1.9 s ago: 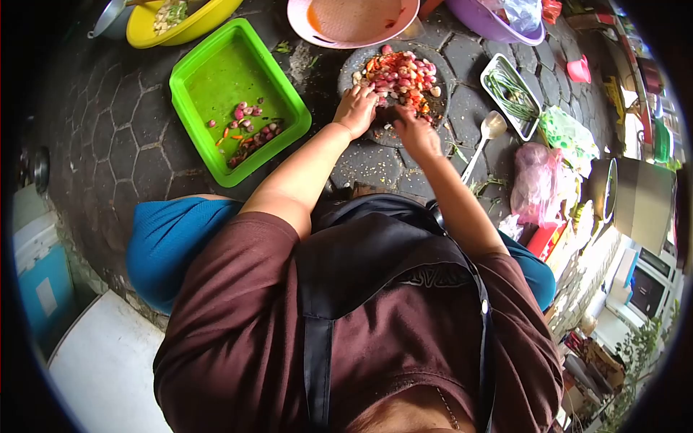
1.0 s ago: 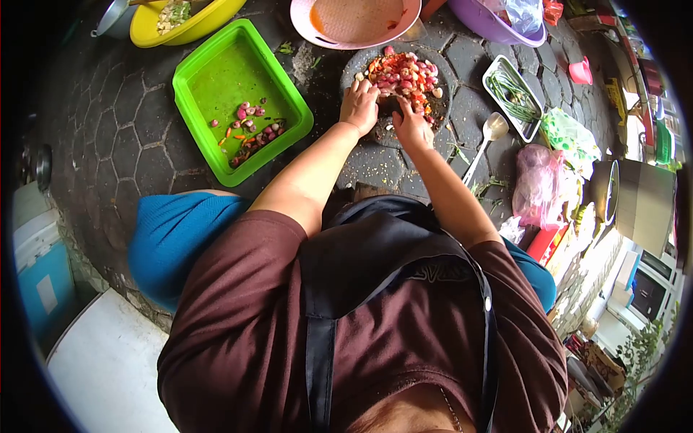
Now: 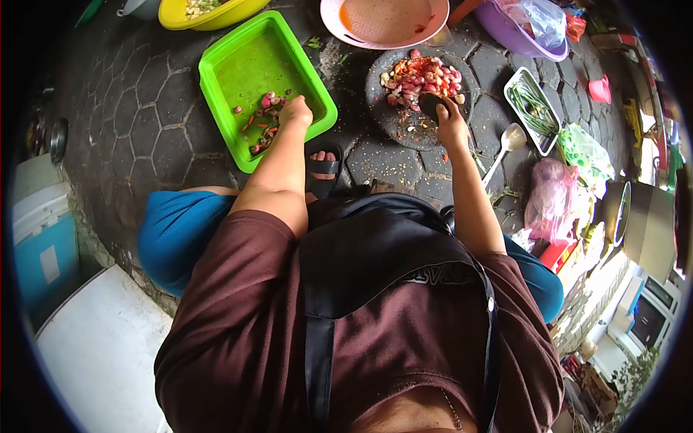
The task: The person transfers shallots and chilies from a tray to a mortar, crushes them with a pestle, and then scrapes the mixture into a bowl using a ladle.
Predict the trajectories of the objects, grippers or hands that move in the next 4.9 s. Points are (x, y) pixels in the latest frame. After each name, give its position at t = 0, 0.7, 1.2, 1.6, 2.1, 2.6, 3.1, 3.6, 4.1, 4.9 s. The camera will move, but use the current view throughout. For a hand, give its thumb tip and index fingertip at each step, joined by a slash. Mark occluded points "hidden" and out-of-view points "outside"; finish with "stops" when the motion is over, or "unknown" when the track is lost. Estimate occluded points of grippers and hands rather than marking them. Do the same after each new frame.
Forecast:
dark stone pestle: (431, 105) (437, 115) (419, 101) (416, 104) (434, 106) (427, 111) (429, 109) (425, 107) (444, 106) (437, 126)
left hand: (305, 106)/(303, 102) (411, 95)/(412, 90) (396, 88)/(396, 87) (400, 96)/(402, 93) (400, 80)/(403, 74) (387, 67)/(390, 63) (379, 67)/(380, 62) (295, 93)/(294, 93) (304, 113)/(299, 109) (423, 111)/(422, 111)
right hand: (441, 106)/(446, 98) (444, 117)/(450, 108) (422, 103)/(428, 92) (420, 107)/(428, 97) (437, 112)/(444, 97) (428, 123)/(437, 107) (431, 115)/(439, 102) (433, 110)/(440, 96) (453, 107)/(458, 99) (442, 127)/(449, 119)

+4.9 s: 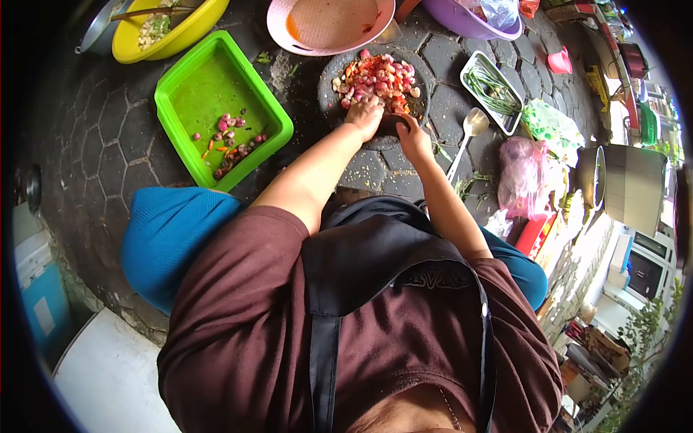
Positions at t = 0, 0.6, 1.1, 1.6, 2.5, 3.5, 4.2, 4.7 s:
dark stone pestle: (393, 123) (371, 110) (370, 129) (374, 108) (389, 106) (393, 108) (391, 104) (398, 106)
left hand: (378, 111)/(377, 110) (310, 79)/(311, 74) (266, 137)/(256, 130) (274, 106)/(266, 105) (354, 99)/(356, 97) (331, 75)/(323, 78) (270, 75)/(267, 68) (234, 117)/(228, 118)
right hand: (399, 124)/(405, 115) (377, 119)/(383, 101) (377, 129)/(380, 116) (381, 113)/(389, 98) (392, 116)/(400, 99) (397, 114)/(404, 97) (394, 108)/(402, 93) (405, 103)/(408, 96)

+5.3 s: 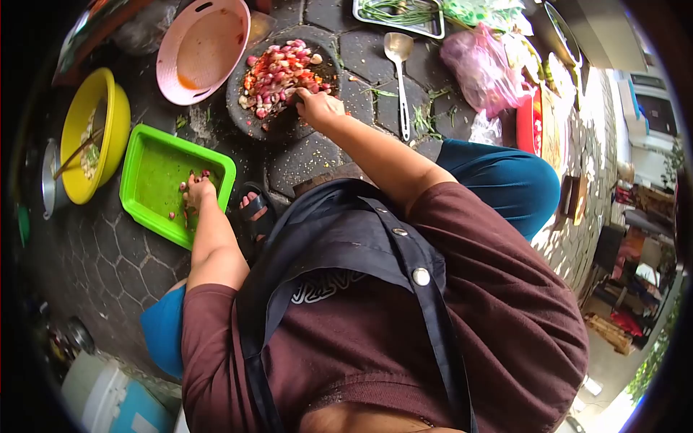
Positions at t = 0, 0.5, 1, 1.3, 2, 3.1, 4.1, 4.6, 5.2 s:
dark stone pestle: (290, 111) (296, 110) (320, 97) (316, 100) (288, 85) (296, 85) (322, 117) stops
large purple shallot: hidden hidden (195, 177) (195, 177) (195, 177) (195, 177) (198, 139) (278, 104) hidden
left hand: (203, 178)/(194, 177) (204, 177)/(203, 176) (287, 101)/(283, 92) (278, 95)/(274, 86) (264, 110)/(262, 100) (264, 114)/(255, 99) (202, 138)/(196, 133) (266, 104)/(260, 93) (126, 97)/(132, 74)
right hand: (299, 109)/(302, 101) (306, 111)/(307, 95) (326, 96)/(330, 83) (319, 103)/(323, 88) (291, 88)/(292, 73) (298, 88)/(298, 72) (354, 79)/(353, 74) (358, 71)/(360, 70) (358, 75)/(354, 71)

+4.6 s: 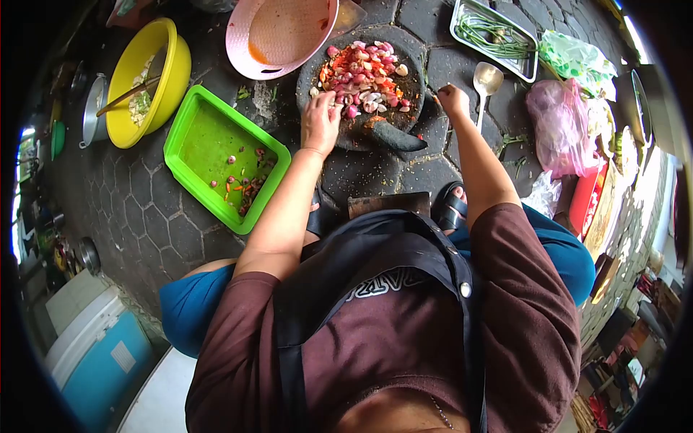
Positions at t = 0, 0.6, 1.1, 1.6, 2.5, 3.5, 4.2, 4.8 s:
dark stone pestle: (396, 136) (396, 136) (396, 136) (396, 136) (396, 136) (396, 136) (369, 124) (356, 77)
left hand: (337, 107)/(334, 94) (181, 72)/(190, 48) (181, 172)/(179, 155) (211, 171)/(210, 157) (214, 178)/(213, 163) (236, 174)/(232, 163) (273, 131)/(269, 130) (317, 135)/(312, 133)
right hand: (440, 94)/(442, 92) (439, 99)/(436, 92) (445, 98)/(443, 98) (468, 91)/(469, 90) (422, 199)/(425, 192) (388, 112)/(387, 101) (369, 139)/(379, 123) (354, 87)/(366, 76)

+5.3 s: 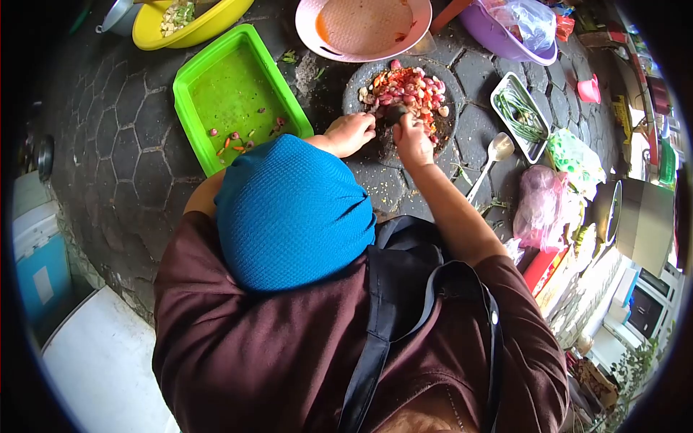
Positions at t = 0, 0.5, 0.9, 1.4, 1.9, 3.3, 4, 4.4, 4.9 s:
dark stone pestle: (396, 115) (397, 113) (404, 133) (391, 127) (398, 123) (388, 126) (408, 126) (420, 139) (397, 125)
left hand: (375, 135)/(372, 129) (379, 137)/(378, 130) (392, 131)/(392, 125) (352, 122)/(356, 116) (257, 125)/(254, 114) (285, 138)/(286, 121) (364, 125)/(363, 116) (389, 128)/(392, 118) (372, 143)/(380, 136)
right hand: (395, 124)/(409, 112) (406, 115)/(415, 108) (411, 139)/(422, 132) (398, 136)/(408, 131) (407, 121)/(417, 118) (388, 133)/(399, 125) (413, 130)/(423, 125) (427, 142)/(434, 136) (405, 135)/(414, 122)

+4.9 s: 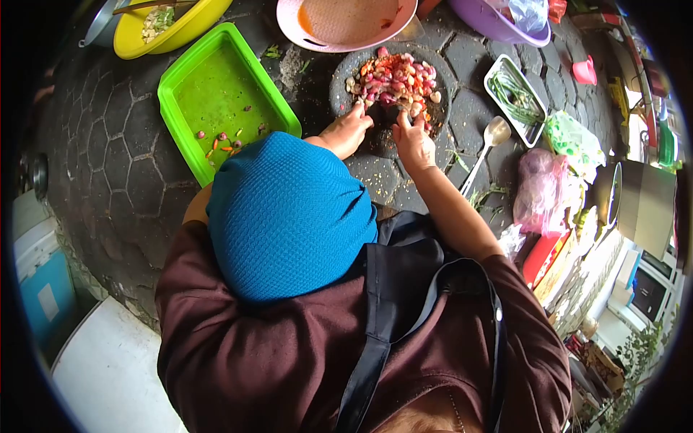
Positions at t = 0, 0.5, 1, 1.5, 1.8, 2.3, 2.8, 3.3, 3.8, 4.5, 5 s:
dark stone pestle: (388, 114) (390, 112) (409, 117) (386, 113) (383, 115) (411, 136) (394, 113) (408, 134) (408, 120) (405, 115) (407, 115)
left hand: (362, 134)/(370, 127) (366, 121)/(375, 113) (362, 118)/(372, 106) (361, 137)/(366, 129) (350, 139)/(356, 131) (236, 114)/(236, 104) (231, 138)/(229, 134) (361, 120)/(362, 111) (324, 119)/(326, 109) (242, 130)/(239, 119) (231, 138)/(227, 127)
right hand: (396, 124)/(405, 110) (401, 113)/(408, 104) (416, 119)/(422, 111) (399, 115)/(406, 108) (392, 122)/(399, 110) (421, 137)/(427, 127) (405, 113)/(409, 106) (416, 136)/(421, 129) (415, 125)/(423, 109) (413, 112)/(418, 106) (416, 108)/(422, 101)

